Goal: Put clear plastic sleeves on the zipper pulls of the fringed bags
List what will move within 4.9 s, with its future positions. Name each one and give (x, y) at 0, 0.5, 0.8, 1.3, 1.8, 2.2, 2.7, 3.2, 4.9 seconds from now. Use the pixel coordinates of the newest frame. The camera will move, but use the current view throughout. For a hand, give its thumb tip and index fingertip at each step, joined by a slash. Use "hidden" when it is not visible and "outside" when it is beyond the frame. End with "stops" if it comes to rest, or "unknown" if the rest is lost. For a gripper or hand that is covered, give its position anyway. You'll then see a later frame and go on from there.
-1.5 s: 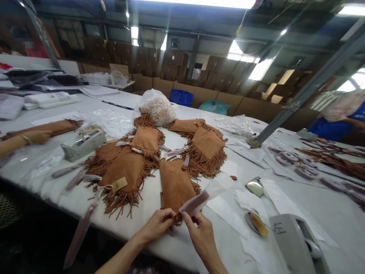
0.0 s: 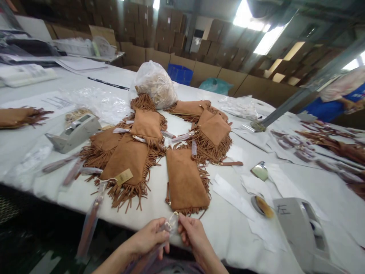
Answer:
clear plastic strap sleeve: (149, 253) (167, 233) (158, 247) (153, 247) (148, 247) (153, 245) (160, 232) (168, 230) hidden
left hand: (173, 234)/(174, 231) (178, 213)/(174, 222) (176, 209)/(174, 212) (174, 203)/(171, 208) (168, 214)/(166, 221) (168, 214)/(164, 217) (166, 214)/(166, 222) (167, 229)/(176, 226) unknown
right hand: (181, 212)/(179, 226) (182, 214)/(182, 225) (178, 217)/(174, 224) (176, 205)/(171, 217) (171, 204)/(170, 215) (166, 214)/(167, 219) (167, 209)/(167, 218) (167, 208)/(170, 220) outside

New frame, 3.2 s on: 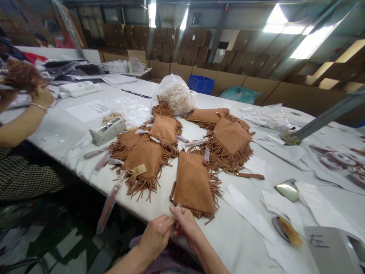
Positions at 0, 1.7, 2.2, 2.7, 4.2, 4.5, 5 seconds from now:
clear plastic strap sleeve: (171, 225) hidden hidden (175, 220) (156, 246) (158, 250) (156, 255)
right hand: (172, 204)/(174, 216) outside outside (219, 244)/(214, 246) (174, 212)/(176, 225) (186, 215)/(185, 214) (179, 215)/(181, 209)

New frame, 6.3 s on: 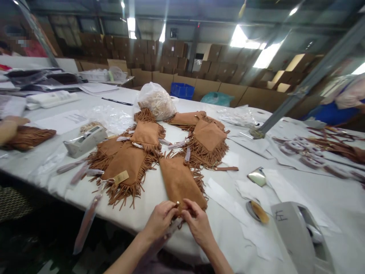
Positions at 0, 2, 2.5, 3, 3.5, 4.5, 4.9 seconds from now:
brown fringed suede bag: (181, 183) (184, 194) (183, 188) (182, 188) (181, 191) (180, 187) (181, 187)
small translucent white wrapper: hidden (258, 207) (192, 210) (199, 213) (200, 209) (194, 210) (193, 212)
left hand: (176, 207)/(178, 213) (185, 214)/(186, 222) (186, 211)/(185, 218) (185, 209)/(186, 216) (186, 215)/(188, 220) (184, 221)/(181, 208) (177, 224)/(179, 226)
right hand: (181, 209)/(180, 201) (245, 199)/(247, 210) (187, 221)/(188, 226) (192, 213)/(193, 223) (197, 207)/(197, 211) (182, 215)/(182, 221) (181, 214)/(180, 221)

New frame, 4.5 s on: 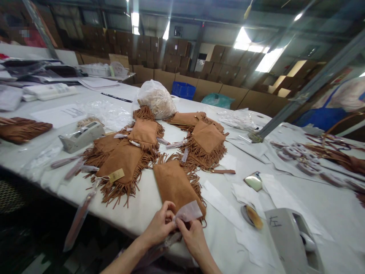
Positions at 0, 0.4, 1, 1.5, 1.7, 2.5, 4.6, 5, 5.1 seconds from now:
small translucent white wrapper: (189, 212) (188, 214) (150, 252) (155, 251) (154, 249) (163, 222) hidden hidden hidden
left hand: (178, 223)/(176, 210) (171, 226)/(173, 228) (166, 234)/(162, 246) (166, 230)/(167, 234) (167, 224)/(168, 228) (167, 226)/(166, 219) unknown
right hand: (177, 217)/(176, 223) (176, 216)/(174, 223) (171, 240)/(166, 228) (177, 238)/(176, 220) (177, 239)/(176, 220) (169, 224)/(169, 225) outside outside outside

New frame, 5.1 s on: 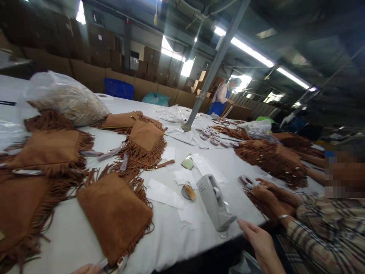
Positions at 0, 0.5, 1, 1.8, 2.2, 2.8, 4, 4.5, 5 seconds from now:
brown fringed suede bag: hidden (117, 210) (119, 204) (122, 205) (121, 207) (120, 202) (70, 197) outside outside
small translucent white wrapper: hidden (97, 262) (89, 269) (94, 268) (94, 262) (95, 261) hidden hidden hidden
clear plastic strap sleeve: (109, 154) (109, 154) (109, 154) (109, 154) (109, 154) (109, 154) (109, 154) (109, 154) (123, 143)
right hand: (235, 220)/(233, 221) (199, 246)/(198, 251) (98, 258)/(101, 273) (102, 254)/(104, 271) (103, 245)/outside (99, 254)/(100, 251) unknown

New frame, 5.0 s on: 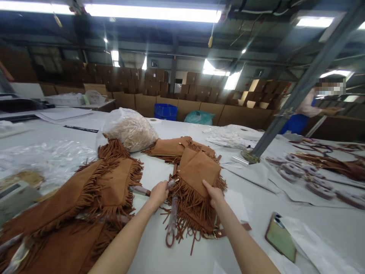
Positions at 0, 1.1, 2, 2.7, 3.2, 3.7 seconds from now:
brown fringed suede bag: (200, 174) outside outside outside outside outside

